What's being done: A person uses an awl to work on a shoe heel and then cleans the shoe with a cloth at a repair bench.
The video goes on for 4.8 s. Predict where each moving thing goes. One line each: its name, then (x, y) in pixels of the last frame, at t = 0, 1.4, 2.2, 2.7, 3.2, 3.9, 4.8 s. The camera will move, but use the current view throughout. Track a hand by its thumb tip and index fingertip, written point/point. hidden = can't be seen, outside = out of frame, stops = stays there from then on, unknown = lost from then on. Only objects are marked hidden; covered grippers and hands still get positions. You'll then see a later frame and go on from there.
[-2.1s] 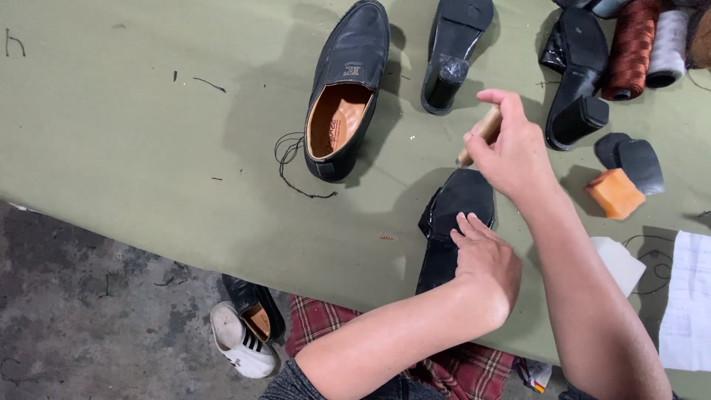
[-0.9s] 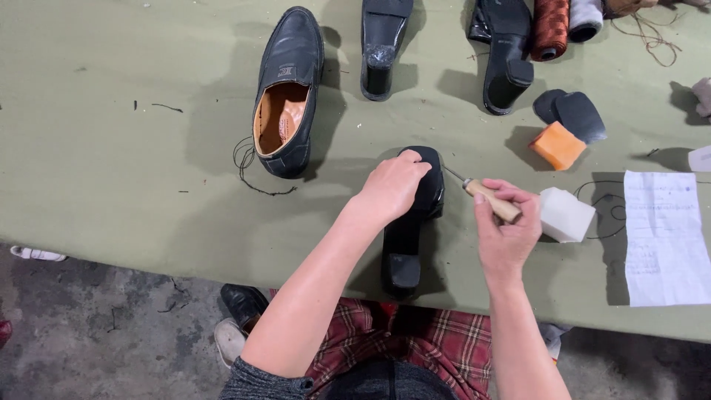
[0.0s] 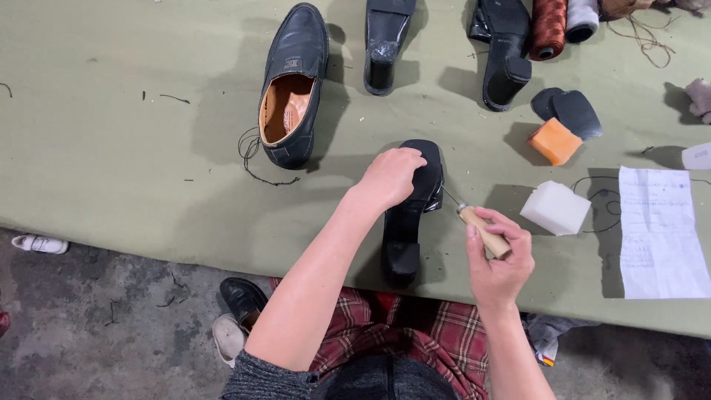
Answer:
awl with wooden handle: (474, 221) (446, 233) (485, 222) (473, 196) (470, 237) (509, 233) (494, 199)
left hand: (403, 175)/(420, 163) (399, 172)/(410, 171) (409, 163)/(414, 171) (402, 168)/(411, 170) (395, 173)/(407, 175) (400, 185)/(411, 164) (411, 285)/(383, 242)
right hand: (474, 225)/(489, 232) (447, 238)/(466, 232) (486, 220)/(506, 222) (472, 203)/(482, 197) (472, 242)/(478, 237) (511, 250)/(527, 251) (486, 217)/(532, 173)

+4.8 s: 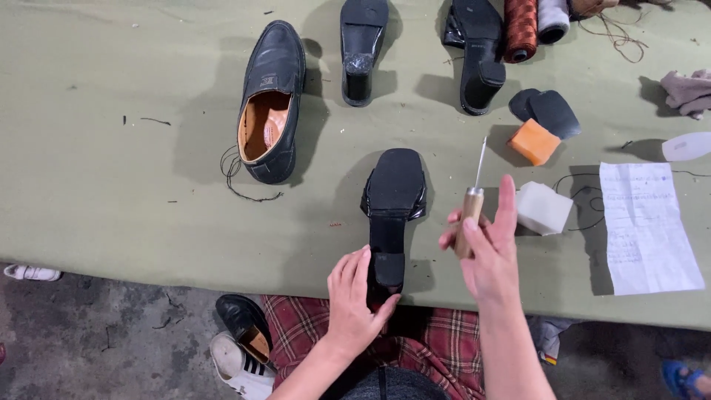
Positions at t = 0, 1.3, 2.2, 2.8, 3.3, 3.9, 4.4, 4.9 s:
awl with wooden handle: (473, 202) (372, 157) (481, 146) (482, 174) (463, 179) (487, 224) (468, 240) (471, 222)
left hand: (398, 293)/(366, 252) (399, 292)/(367, 256) (394, 302)/(362, 253) (386, 196)/(404, 168) (382, 188)/(397, 170) (377, 202)/(388, 196) (384, 206)/(389, 191) (387, 210)/(396, 187)
right hand: (466, 221)/(509, 175) (360, 157)/(366, 172) (470, 150)/(470, 128) (488, 173)/(481, 163) (457, 178)/(459, 169) (483, 233)/(487, 216) (470, 251)/(464, 235) (451, 243)/(465, 218)

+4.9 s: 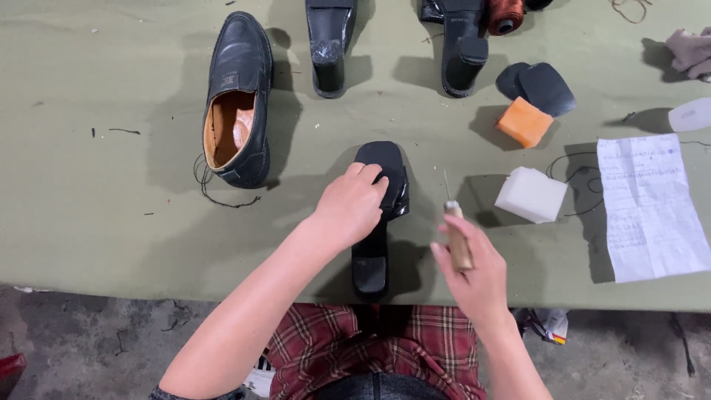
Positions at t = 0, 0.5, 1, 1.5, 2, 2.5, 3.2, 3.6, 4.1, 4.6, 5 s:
awl with wooden handle: (454, 221) (449, 167) (412, 186) (417, 169) (468, 191) (437, 257) (403, 310) (403, 306) (411, 306) (437, 248) (434, 229)
left hand: (371, 210)/(379, 185) (362, 301)/(344, 238) (381, 295)/(359, 251) (380, 302)/(357, 254) (370, 201)/(371, 164) (369, 167)/(386, 137) (365, 167)/(385, 138) (365, 168)/(387, 143) (373, 166)/(386, 131) (367, 198)/(382, 187) (328, 230)/(337, 208)
right hand: (434, 244)/(448, 217) (433, 191)/(446, 146) (373, 177)/(381, 194) (379, 172)/(384, 180) (443, 179)/(440, 189) (413, 257)/(407, 248) (367, 320)/(390, 279) (374, 307)/(391, 278) (379, 309)/(395, 278) (431, 271)/(439, 221) (433, 237)/(445, 204)

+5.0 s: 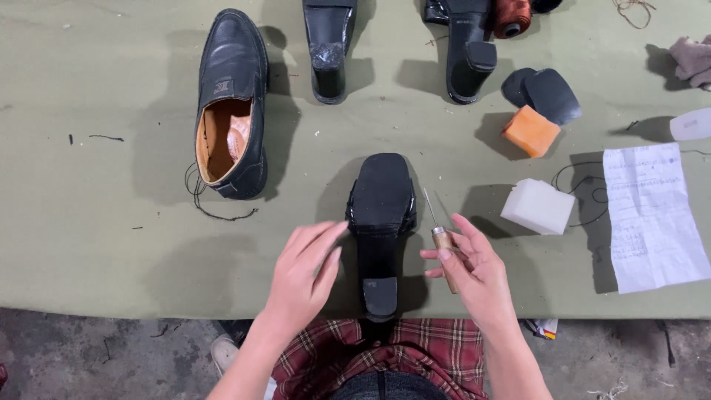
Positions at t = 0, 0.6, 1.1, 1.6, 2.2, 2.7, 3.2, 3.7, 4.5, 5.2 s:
awl with wooden handle: (442, 242) (439, 231) (426, 233) (427, 266) (454, 239) (378, 180) (345, 176) (469, 167) (479, 208) (437, 196)
left hand: (335, 249)/(344, 226) (387, 323)/(356, 280) (378, 237)/(389, 196) (353, 217)/(368, 222) (326, 246)/(328, 216) (380, 332)/(346, 275) (388, 318)/(357, 275) (376, 325)/(351, 271) (346, 265)/(343, 231) (378, 221)/(378, 204)
right hand: (442, 252)/(453, 216) (435, 232)/(438, 215) (431, 242)/(426, 219) (431, 279)/(424, 250) (458, 263)/(464, 235) (380, 161)/(388, 133) (336, 158)/(337, 126) (494, 174)/(505, 177) (460, 218)/(464, 200) (419, 195)/(429, 183)

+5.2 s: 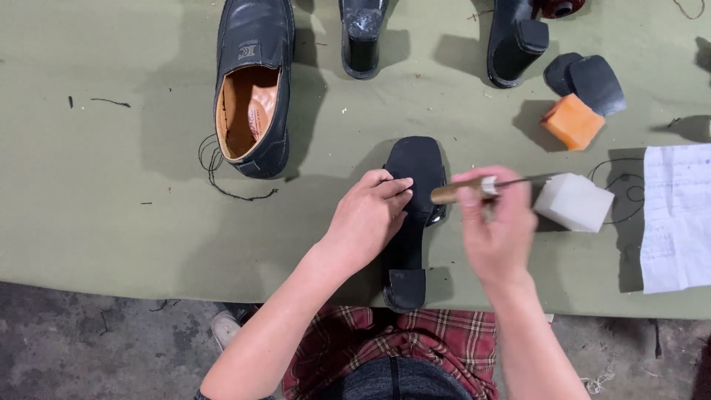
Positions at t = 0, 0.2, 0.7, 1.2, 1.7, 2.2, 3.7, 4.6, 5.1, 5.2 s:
awl with wooden handle: (484, 188) (487, 177) (459, 119) (434, 120) (482, 150) (487, 168) (485, 199) (479, 207) (466, 191) (497, 177)
left hand: (407, 209)/(407, 191) (401, 203)/(405, 193) (402, 216)/(408, 199) (399, 218)/(408, 196) (396, 211)/(407, 200) (387, 218)/(409, 201) (383, 192)/(412, 155) (376, 184)/(402, 138) (384, 190)/(404, 141) (392, 205)/(408, 154)
right hand: (465, 185)/(474, 173) (465, 176)/(477, 165) (450, 119)/(455, 106) (418, 122)/(425, 110) (482, 145)/(484, 138) (471, 169)/(476, 157) (475, 198)/(476, 182) (469, 209)/(471, 189) (451, 196)/(448, 179) (488, 179)/(489, 159)

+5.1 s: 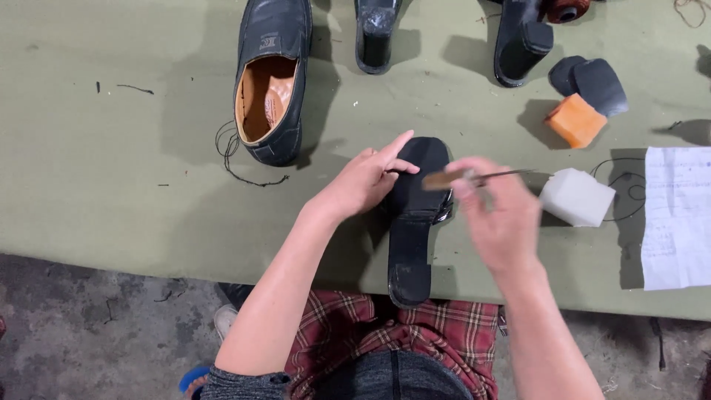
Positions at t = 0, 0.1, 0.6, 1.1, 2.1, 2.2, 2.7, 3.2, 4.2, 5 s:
awl with wooden handle: (468, 178) (497, 164) (468, 143) (454, 138) (502, 178) (501, 179) (511, 181) (498, 189) (475, 208) (506, 238)
left hand: (389, 181)/(409, 134) (396, 195)/(413, 146) (405, 210)/(415, 156) (405, 215)/(413, 160) (412, 209)/(422, 180) (414, 204)/(419, 185) (415, 200)/(417, 197) (411, 213)/(419, 202) (409, 212)/(413, 205) (403, 217)/(415, 200)
right hand: (453, 182)/(451, 166) (489, 164)/(490, 147) (462, 141)/(468, 130) (446, 139)/(452, 133) (499, 174)/(497, 171) (500, 173)/(497, 171) (511, 177)/(505, 175) (496, 183)/(492, 180) (483, 218)/(473, 199) (510, 257)/(504, 226)

